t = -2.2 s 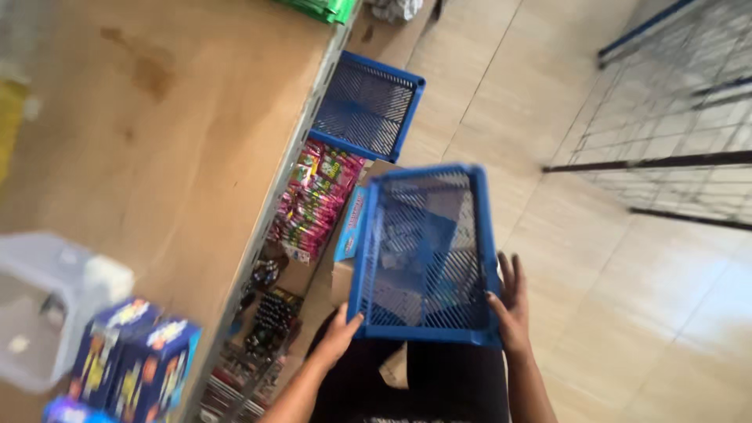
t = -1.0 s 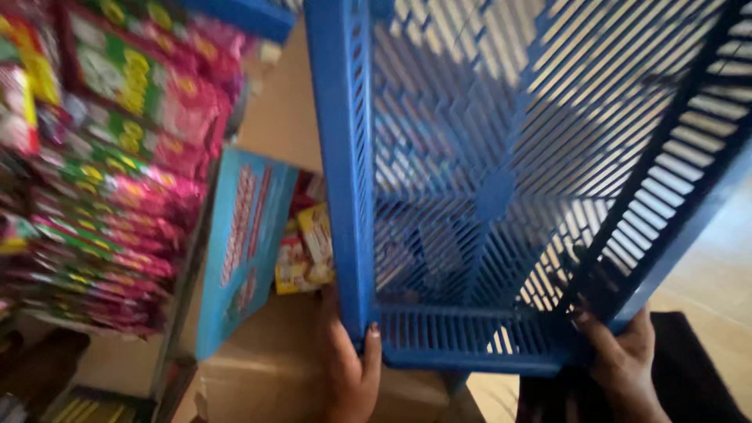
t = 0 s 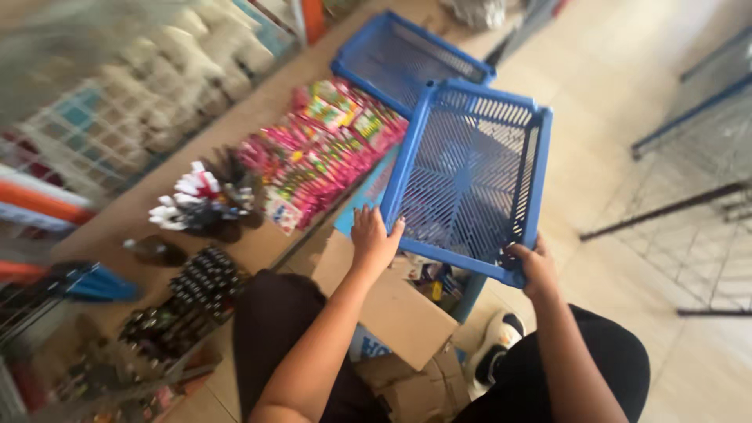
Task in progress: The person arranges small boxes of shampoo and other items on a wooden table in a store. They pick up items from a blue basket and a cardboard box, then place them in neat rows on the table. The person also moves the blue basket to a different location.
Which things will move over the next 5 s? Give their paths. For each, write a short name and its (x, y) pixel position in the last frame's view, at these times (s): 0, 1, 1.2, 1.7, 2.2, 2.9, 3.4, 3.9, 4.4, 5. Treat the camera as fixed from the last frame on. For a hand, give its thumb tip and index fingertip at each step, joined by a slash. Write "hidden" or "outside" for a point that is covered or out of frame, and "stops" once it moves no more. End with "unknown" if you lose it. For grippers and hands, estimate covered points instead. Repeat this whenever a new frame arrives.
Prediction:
blue plastic basket: (468, 179) (384, 173) (386, 163) (378, 159) (384, 151) (390, 152) (392, 157) (381, 155) (391, 151) (384, 156)
white box with green print: hidden hidden (441, 233) (441, 233) (441, 233) (451, 220) (461, 191) (437, 139) stops
left hand: (400, 222)/(377, 205) (382, 255)/(356, 230) (395, 255)/(370, 227) (404, 260)/(383, 227) (405, 207)/(386, 181) (424, 213)/(406, 193) (421, 220)/(417, 215) (406, 221)/(405, 220) (412, 228)/(405, 222) (405, 231)/(405, 233)
right hand: (509, 248)/(517, 227) (464, 242)/(490, 220) (478, 222)/(500, 196) (456, 220)/(467, 188) (451, 253)/(445, 205) (463, 236)/(462, 202) (488, 183)/(479, 182) (496, 162)/(498, 159) (480, 204)/(500, 189) (473, 234)/(463, 210)

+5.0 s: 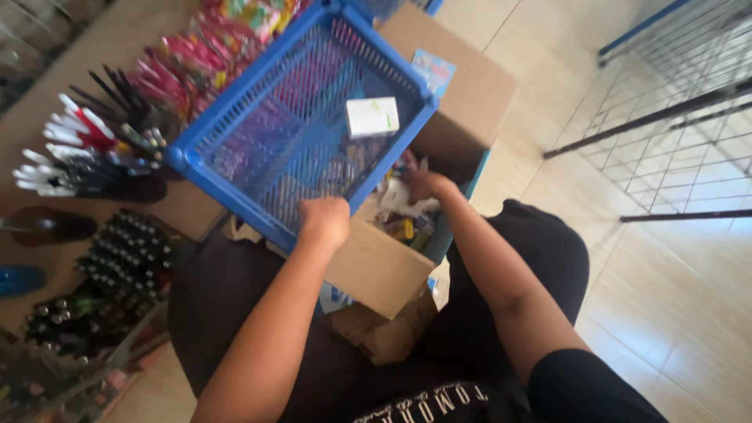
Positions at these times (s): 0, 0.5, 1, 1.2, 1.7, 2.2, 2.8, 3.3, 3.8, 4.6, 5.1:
blue plastic basket: (305, 127) (311, 144) (311, 146) (311, 146) (316, 135) (310, 134) (304, 127) (309, 111) (298, 116) (302, 123) (306, 127)
plain white soap box: hidden hidden hidden (412, 250) (344, 167) (295, 122) stops
orange and white soap box: hidden hidden hidden (395, 221) (352, 138) (329, 131) stops
cream patterned soap box: hidden (431, 209) (431, 209) (431, 209) (431, 209) (420, 198) (414, 186) (335, 138) (333, 185) stops
left hand: (337, 218)/(338, 219) (340, 228)/(337, 227) (339, 228)/(339, 228) (341, 226)/(341, 226) (321, 223)/(292, 199) (326, 233)/(297, 199) (331, 231)/(307, 195) (305, 201)/(269, 165) (303, 206)/(267, 172) (300, 212)/(267, 180) (303, 213)/(269, 181)
right hand: (411, 207)/(400, 180) (377, 243)/(368, 203) (398, 251)/(395, 213) (415, 238)/(411, 207) (377, 142)/(380, 140) (418, 196)/(426, 181) (405, 187)/(414, 164) (373, 141)/(366, 111) (407, 199)/(410, 191) (381, 208)/(399, 166) (400, 171)/(407, 168)

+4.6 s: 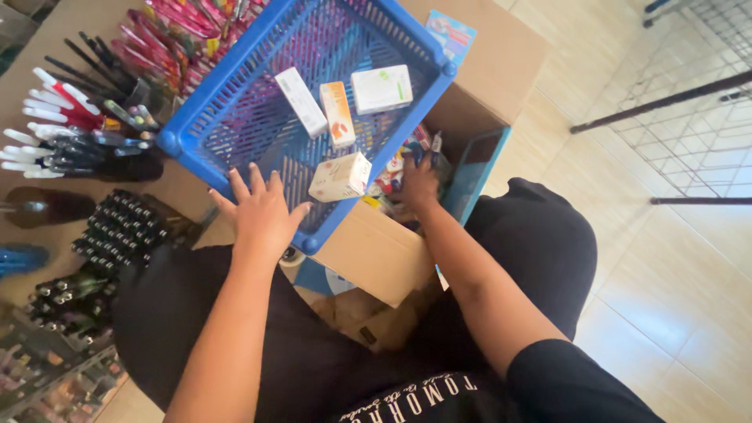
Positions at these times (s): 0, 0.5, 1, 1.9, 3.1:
blue plastic basket: (308, 112) (312, 116) (319, 126) (315, 125) (302, 126)
cream patterned soap box: (341, 177) (341, 177) (341, 177) (327, 160) (309, 164)
blue and white Nuvo soap pack: hidden hidden (413, 195) (208, 158) (208, 158)
blue soap pack: hidden hidden (417, 219) (282, 185) (282, 185)
left hand: (306, 207)/(271, 173) (309, 209)/(273, 173) (307, 215)/(246, 176) (302, 225)/(234, 183) (304, 207)/(274, 170)
right hand: (389, 199)/(408, 155) (410, 161)/(417, 157) (435, 199)/(418, 164) (361, 151)/(353, 123) (370, 183)/(399, 169)

